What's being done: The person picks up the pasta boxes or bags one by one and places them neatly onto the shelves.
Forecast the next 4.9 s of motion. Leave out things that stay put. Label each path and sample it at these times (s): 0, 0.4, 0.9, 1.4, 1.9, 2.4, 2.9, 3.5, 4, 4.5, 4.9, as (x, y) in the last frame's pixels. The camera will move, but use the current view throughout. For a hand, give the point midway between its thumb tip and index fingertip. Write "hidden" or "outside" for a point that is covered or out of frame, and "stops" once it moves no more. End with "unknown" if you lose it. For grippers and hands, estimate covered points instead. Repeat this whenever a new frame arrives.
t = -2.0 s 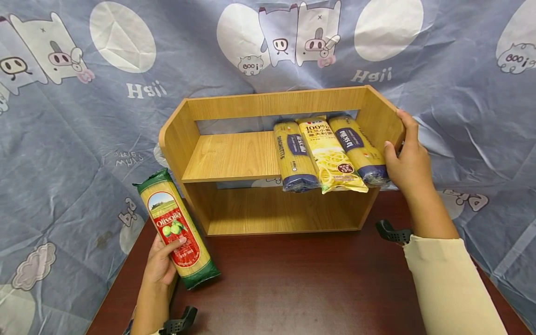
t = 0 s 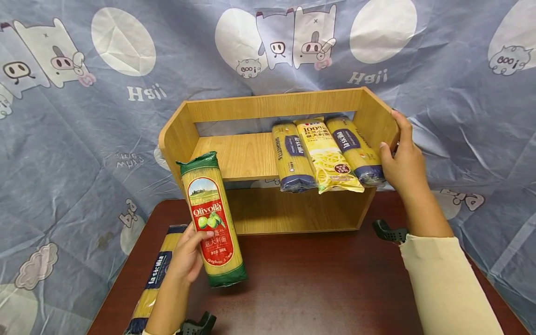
green and red Olivoila spaghetti bag: (212, 221) (219, 219) (225, 212) (230, 204) (232, 198) (236, 191) (237, 188) (244, 184) (245, 179) stops
left hand: (216, 221) (220, 215) (225, 206) (229, 198) (232, 189) (234, 179) (230, 179) (236, 179) (238, 176) (239, 188) (238, 192)

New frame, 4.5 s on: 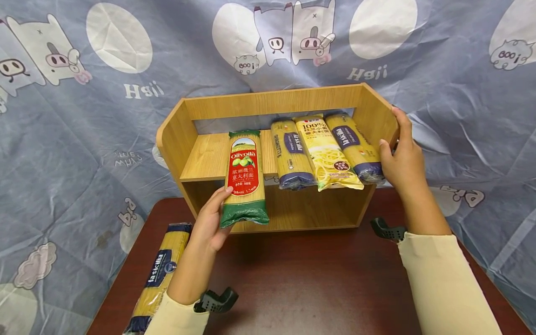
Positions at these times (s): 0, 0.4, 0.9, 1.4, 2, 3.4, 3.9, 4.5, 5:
green and red Olivoila spaghetti bag: (245, 177) (244, 177) (244, 176) (245, 174) (250, 165) (259, 158) stops
left hand: (238, 186) (236, 190) (237, 196) (239, 193) (246, 182) (253, 175) (247, 179) (232, 183) (211, 192)

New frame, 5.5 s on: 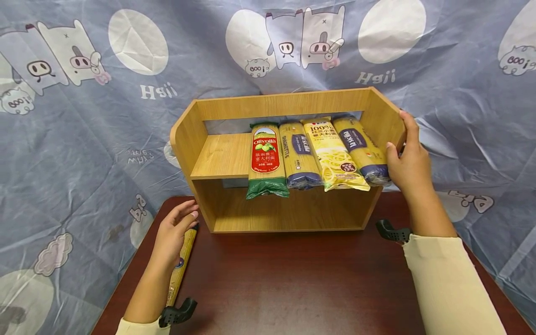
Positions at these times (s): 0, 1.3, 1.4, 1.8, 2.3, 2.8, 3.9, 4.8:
left hand: (201, 206) (174, 245) (173, 249) (171, 261) (170, 273) (172, 279) (175, 275) (183, 272)

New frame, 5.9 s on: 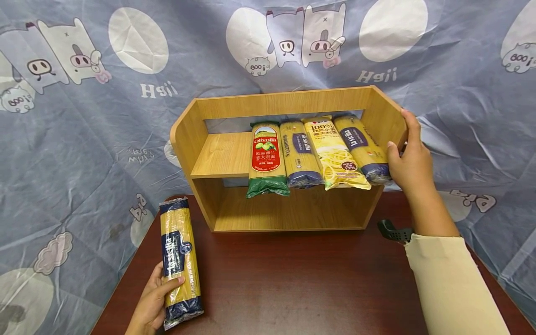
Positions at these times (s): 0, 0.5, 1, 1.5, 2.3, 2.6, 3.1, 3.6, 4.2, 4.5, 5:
navy and yellow La Sicilia spaghetti bag: (179, 260) (182, 253) (186, 245) (194, 239) (208, 225) (212, 222) (216, 220) (218, 212) (223, 201) (223, 193) (226, 182)
left hand: (184, 268) (188, 264) (193, 259) (200, 255) (214, 241) (218, 237) (221, 230) (223, 218) (226, 203) (226, 195) (228, 184)

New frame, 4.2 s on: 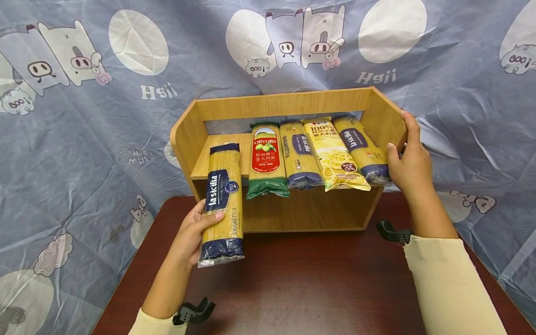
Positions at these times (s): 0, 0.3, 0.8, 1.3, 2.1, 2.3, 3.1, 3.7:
navy and yellow La Sicilia spaghetti bag: (223, 202) (223, 194) (226, 183) (229, 178) (229, 178) (231, 176) (234, 162) (235, 160)
left hand: (226, 204) (226, 197) (228, 185) (224, 184) (218, 199) (219, 196) (224, 178) (223, 176)

